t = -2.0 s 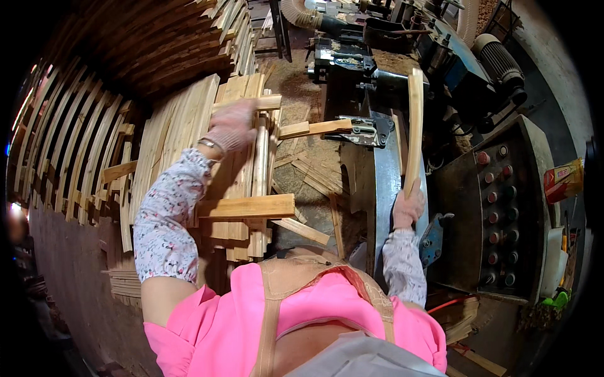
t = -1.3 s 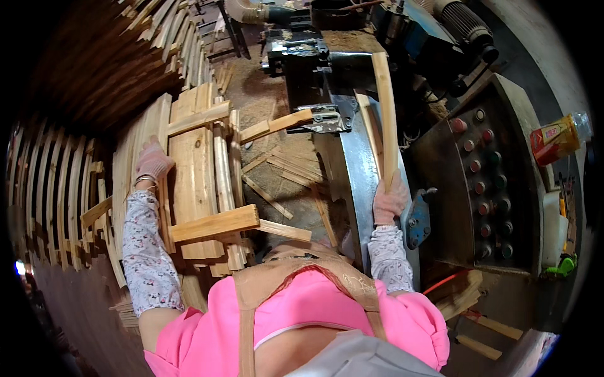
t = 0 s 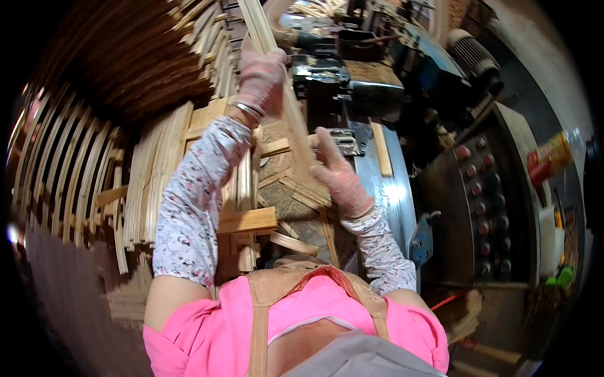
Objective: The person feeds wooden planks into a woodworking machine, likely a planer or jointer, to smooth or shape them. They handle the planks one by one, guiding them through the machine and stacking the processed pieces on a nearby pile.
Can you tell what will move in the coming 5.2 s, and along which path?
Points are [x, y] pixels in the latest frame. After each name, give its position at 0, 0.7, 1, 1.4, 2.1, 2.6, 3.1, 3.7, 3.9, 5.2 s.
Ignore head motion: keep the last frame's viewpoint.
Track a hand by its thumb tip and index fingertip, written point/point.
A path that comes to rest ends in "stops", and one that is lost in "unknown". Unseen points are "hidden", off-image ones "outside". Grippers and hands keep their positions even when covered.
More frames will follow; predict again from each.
pair of pale wooden planks: [280, 85] [399, 136] [386, 130] [391, 202] [384, 145] hidden hidden hidden hidden hidden
pair of pale wooden planks: [173, 160] [173, 160] [173, 160] [177, 156] [297, 123] [400, 167] [386, 175] [383, 154] [381, 150] hidden
pair of pale wooden planks: hidden hidden hidden hidden [171, 146] [171, 146] [171, 146] [206, 126] [272, 129] [387, 209]
left hand: [280, 55]/[270, 52] [275, 133]/[265, 116] [205, 147]/[201, 132] [179, 162]/[171, 145] [319, 154]/[339, 149] [273, 152]/[286, 126] [191, 144]/[187, 132] [205, 137]/[206, 128] [287, 147]/[308, 140] [163, 166]/[158, 149]
right hand: [319, 167]/[328, 137] [388, 201]/[403, 189] [381, 191]/[395, 178] [387, 265]/[397, 255] [351, 203]/[360, 173] [391, 229]/[407, 218] [386, 233]/[398, 221] [381, 194]/[387, 183] [347, 186]/[357, 156] [384, 271]/[397, 260]

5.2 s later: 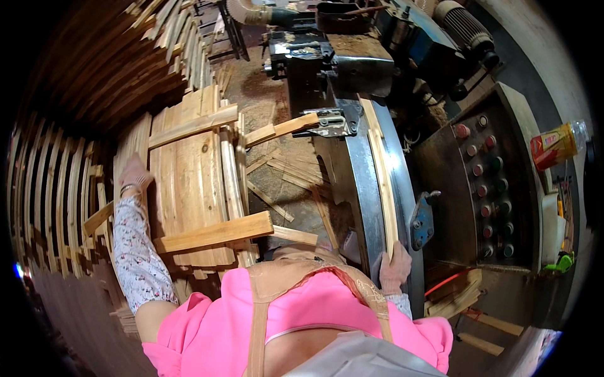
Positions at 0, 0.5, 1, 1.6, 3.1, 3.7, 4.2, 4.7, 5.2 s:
pair of pale wooden planks: [384, 191] [376, 134] [373, 116] hidden hidden hidden hidden hidden hidden
pair of pale wooden planks: [140, 160] [188, 124] [354, 158] [369, 101] [371, 112] hidden hidden hidden hidden
pair of pale wooden planks: hidden hidden [124, 187] [124, 187] [351, 175] [378, 96] [385, 178] [376, 124] [370, 105]
pair of pale wooden planks: hidden hidden hidden hidden [126, 194] [126, 194] [133, 162] [250, 127] [384, 198]
left hand: [144, 174]/[137, 156] [181, 140]/[196, 110] [316, 138]/[341, 127] [233, 125]/[233, 100] [288, 141]/[313, 120] [212, 128]/[209, 106] [136, 180]/[129, 169] [246, 125]/[267, 115] [298, 147]/[320, 133]
right hand: [386, 253]/[398, 241] [375, 177]/[384, 163] [374, 232]/[384, 217] [376, 161]/[390, 150] [372, 240]/[382, 224] [379, 150]/[393, 135] [391, 244]/[401, 234] [358, 152]/[366, 132] [380, 262]/[398, 248]

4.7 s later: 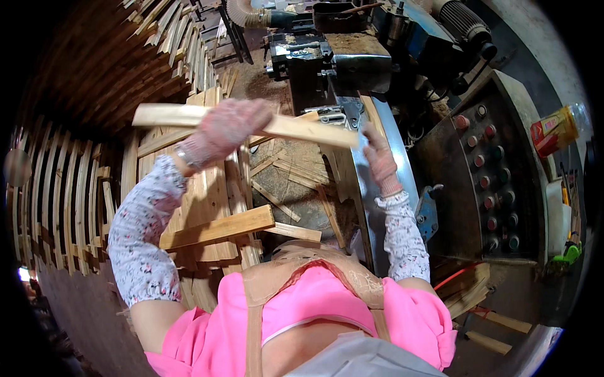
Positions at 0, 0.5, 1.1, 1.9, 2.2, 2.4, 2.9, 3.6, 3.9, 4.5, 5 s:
pair of pale wooden planks: [373, 118] [367, 99] hidden hidden hidden hidden hidden hidden hidden hidden hidden
pair of pale wooden planks: [247, 123] [387, 194] [386, 126] [374, 132] [369, 116] hidden hidden hidden hidden hidden hidden
pair of pale wooden planks: hidden hidden hidden [178, 124] [308, 88] [369, 127] [392, 114] [387, 162] [384, 151] [371, 116] hidden
bundle of pale wooden planks: hidden [127, 203] [127, 203] [165, 126] [279, 85] [329, 109] [311, 109] [278, 92] [259, 94] [292, 84] [384, 156]
left hand: [247, 123]/[267, 113] [298, 143]/[319, 129] [157, 153]/[142, 134] [171, 84]/[180, 86] [288, 78]/[294, 78] [333, 101]/[337, 105] [312, 103]/[320, 103] [283, 89]/[286, 86] [263, 93]/[270, 91] [301, 97]/[292, 87] [230, 125]/[234, 104]
right hand: [358, 147]/[365, 127] [385, 258]/[402, 244] [387, 186]/[399, 172] [343, 133]/[344, 119] [317, 139]/[318, 112] [363, 196]/[385, 172] [394, 168]/[409, 156] [391, 237]/[392, 230] [390, 212]/[392, 208] [318, 171]/[325, 143] [389, 217]/[395, 209]

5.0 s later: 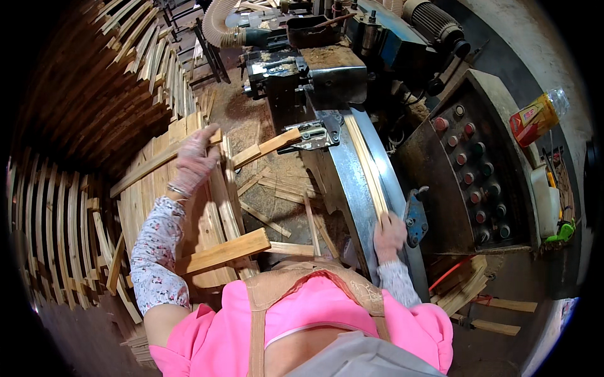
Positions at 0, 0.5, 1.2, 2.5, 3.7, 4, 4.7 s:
bundle of pale wooden planks: [367, 165] [344, 131] hidden hidden hidden hidden hidden
pale wooden slat: [165, 158] [184, 155] [368, 169] hidden hidden hidden hidden
orange-brown wooden plank: [210, 257] [210, 257] [184, 267] [382, 169] [386, 138] [347, 81] [365, 93]
long pale wooden slat: [110, 269] [110, 269] [110, 269] [107, 265] [121, 245] [125, 263] [105, 248]
left hand: [214, 150]/[217, 129] [211, 151]/[210, 145] [199, 276]/[184, 252] [125, 239]/[105, 236] [134, 290]/[116, 275] [132, 294]/[120, 277] [111, 300]/[98, 276]
right hand: [379, 223]/[384, 215] [293, 159]/[289, 134] [389, 229]/[396, 218] [384, 228]/[394, 211] [388, 204]/[399, 190] [362, 151]/[371, 135] [370, 159]/[381, 147]

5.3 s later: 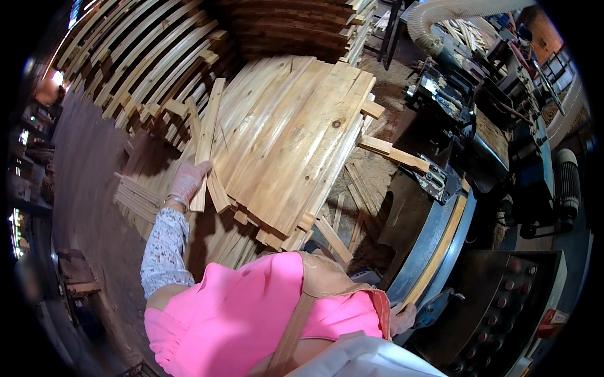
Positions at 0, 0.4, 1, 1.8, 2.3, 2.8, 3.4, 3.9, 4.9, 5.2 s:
orange-brown wooden plank: [440, 253] [457, 212] [473, 207] hidden hidden hidden hidden hidden hidden hidden
long pale wooden slat: [206, 143] [200, 152] [452, 159] [473, 193] [451, 254] [466, 235] hidden hidden hidden hidden
pair of tan wooden planks: [330, 151] [330, 151] [330, 151] [329, 136] [384, 153] [446, 177] [459, 265] [460, 227] [468, 217] [468, 217]
pair of tan wooden planks: hidden hidden hidden hidden hidden hidden hidden [309, 123] [428, 153] [437, 236]
left hand: [212, 170]/[204, 167] [200, 185]/[191, 167] [390, 201]/[402, 170] [337, 142]/[351, 110] [354, 138]/[373, 111] [431, 157]/[435, 123] [336, 111]/[339, 81] [318, 120]/[326, 88] [427, 134]/[428, 116] [439, 204]/[449, 169]
right hand: [402, 304]/[413, 302] [442, 240]/[445, 238] [392, 242]/[421, 227] [435, 238]/[441, 237] [401, 282]/[415, 278] [395, 212]/[420, 189] [403, 300]/[418, 297] [415, 272]/[429, 266] [382, 230]/[410, 210] [379, 299]/[402, 296]

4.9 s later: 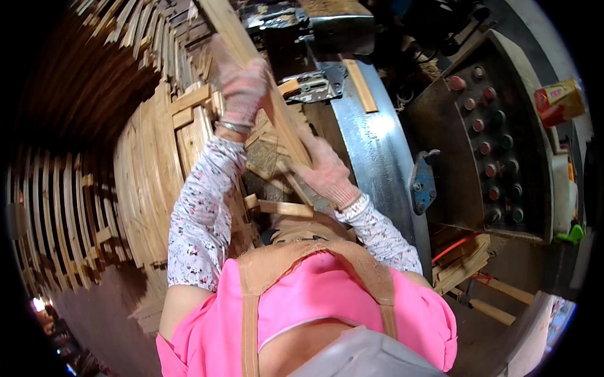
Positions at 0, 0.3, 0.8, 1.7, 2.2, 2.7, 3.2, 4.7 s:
pair of tan wooden planks: [260, 80] [354, 128] [365, 60] [364, 96] [353, 74] hidden hidden hidden
pair of tan wooden planks: [166, 156] [166, 156] [166, 156] [168, 160] [343, 123] [369, 72] [382, 162] hidden
pair of tan wooden planks: hidden hidden hidden hidden [156, 164] [156, 164] [161, 174] [374, 78]
left hand: [255, 65]/[244, 52] [325, 103]/[307, 68] [275, 104]/[266, 75] [167, 119]/[155, 105] [277, 88]/[262, 64] [247, 104]/[237, 86] [171, 155]/[152, 137] [224, 96]/[213, 86]
right hand: [295, 172]/[304, 133] [366, 219]/[382, 198] [374, 125]/[388, 112] [373, 137]/[377, 130] [358, 201]/[369, 179] [376, 134]/[389, 121] [390, 223]/[399, 210] [378, 142]/[389, 131]

